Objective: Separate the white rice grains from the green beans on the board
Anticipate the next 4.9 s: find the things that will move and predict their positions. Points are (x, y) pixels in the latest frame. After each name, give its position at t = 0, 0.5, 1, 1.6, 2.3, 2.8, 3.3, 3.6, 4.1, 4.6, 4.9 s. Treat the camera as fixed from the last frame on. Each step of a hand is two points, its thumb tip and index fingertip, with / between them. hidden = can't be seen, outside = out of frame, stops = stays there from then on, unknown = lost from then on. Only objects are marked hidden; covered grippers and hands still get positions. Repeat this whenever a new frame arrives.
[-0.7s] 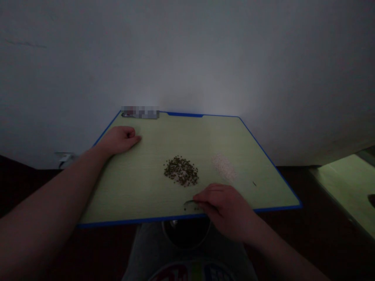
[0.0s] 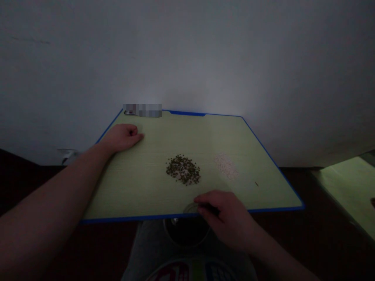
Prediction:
clear plastic protractor: (193, 209) (199, 192) (202, 191) (201, 187) (207, 182) (209, 177) (207, 178) (209, 184) (209, 186) (207, 186) (207, 189)
right hand: (203, 206)/(192, 206) (211, 208)/(197, 199) (217, 206)/(200, 197) (216, 203)/(200, 193) (218, 190)/(205, 184) (220, 182)/(208, 178) (217, 182)/(205, 181) (219, 186)/(208, 187) (218, 187)/(207, 189) stops

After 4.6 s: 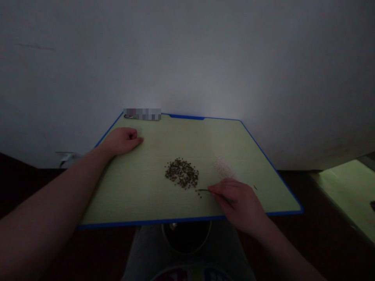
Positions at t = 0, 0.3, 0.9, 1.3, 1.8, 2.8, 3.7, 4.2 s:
clear plastic protractor: (206, 190) (205, 193) (208, 189) (206, 187) (208, 181) (207, 169) (213, 171) (209, 183)
right hand: (215, 191)/(204, 194) (215, 192)/(204, 195) (216, 190)/(205, 191) (214, 188)/(203, 189) (218, 182)/(208, 181) (214, 171)/(206, 167) (219, 171)/(214, 169) (216, 183)/(207, 183)

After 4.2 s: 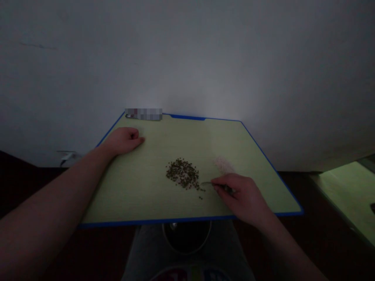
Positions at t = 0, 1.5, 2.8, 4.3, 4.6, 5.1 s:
clear plastic protractor: (209, 183) (213, 175) (208, 182) (202, 190) (200, 198) (198, 200)
right hand: (217, 183)/(208, 183) (221, 177)/(213, 174) (217, 185)/(208, 185) (209, 189)/(199, 189) (209, 194)/(198, 193) (206, 197)/(196, 194)

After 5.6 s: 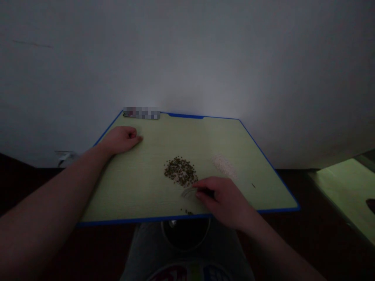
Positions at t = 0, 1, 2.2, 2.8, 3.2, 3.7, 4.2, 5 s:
clear plastic protractor: (191, 194) (197, 209) (201, 192) (203, 185) (204, 185) (217, 168) (216, 165) (205, 178)
right hand: (199, 193)/(189, 189) (204, 204)/(193, 202) (213, 198)/(199, 194) (216, 195)/(203, 190) (217, 195)/(204, 189) (222, 172)/(215, 169) (220, 169)/(213, 165) (212, 181)/(204, 179)

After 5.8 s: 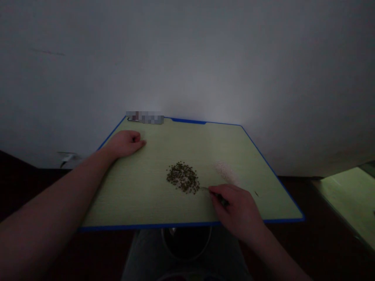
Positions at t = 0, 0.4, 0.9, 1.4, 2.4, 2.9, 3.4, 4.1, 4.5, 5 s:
clear plastic protractor: (207, 189) (211, 182) (212, 178) (206, 185) (208, 183) (209, 179) (213, 175) (206, 178) (208, 184) (209, 185)
right hand: (216, 192)/(206, 191) (219, 186)/(210, 184) (218, 182)/(210, 180) (215, 188)/(206, 188) (214, 186)/(206, 184) (215, 182)/(208, 179) (219, 178)/(213, 174) (212, 181)/(204, 180) (214, 188)/(205, 187) (217, 187)/(208, 186)

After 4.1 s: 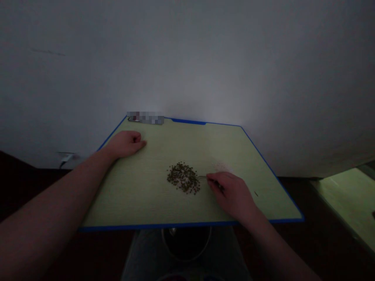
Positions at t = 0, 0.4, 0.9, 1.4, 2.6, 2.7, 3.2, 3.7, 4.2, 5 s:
clear plastic protractor: (206, 177) (207, 183) (209, 184) (209, 180) (206, 179) (207, 183) (210, 193) (213, 198) (210, 193) (215, 187)
right hand: (212, 180)/(204, 179) (214, 187)/(205, 186) (217, 186)/(208, 185) (216, 182)/(208, 180) (212, 181)/(204, 179) (215, 183)/(206, 183) (220, 193)/(210, 193) (222, 198)/(213, 199) (219, 197)/(209, 196) (224, 191)/(214, 188)

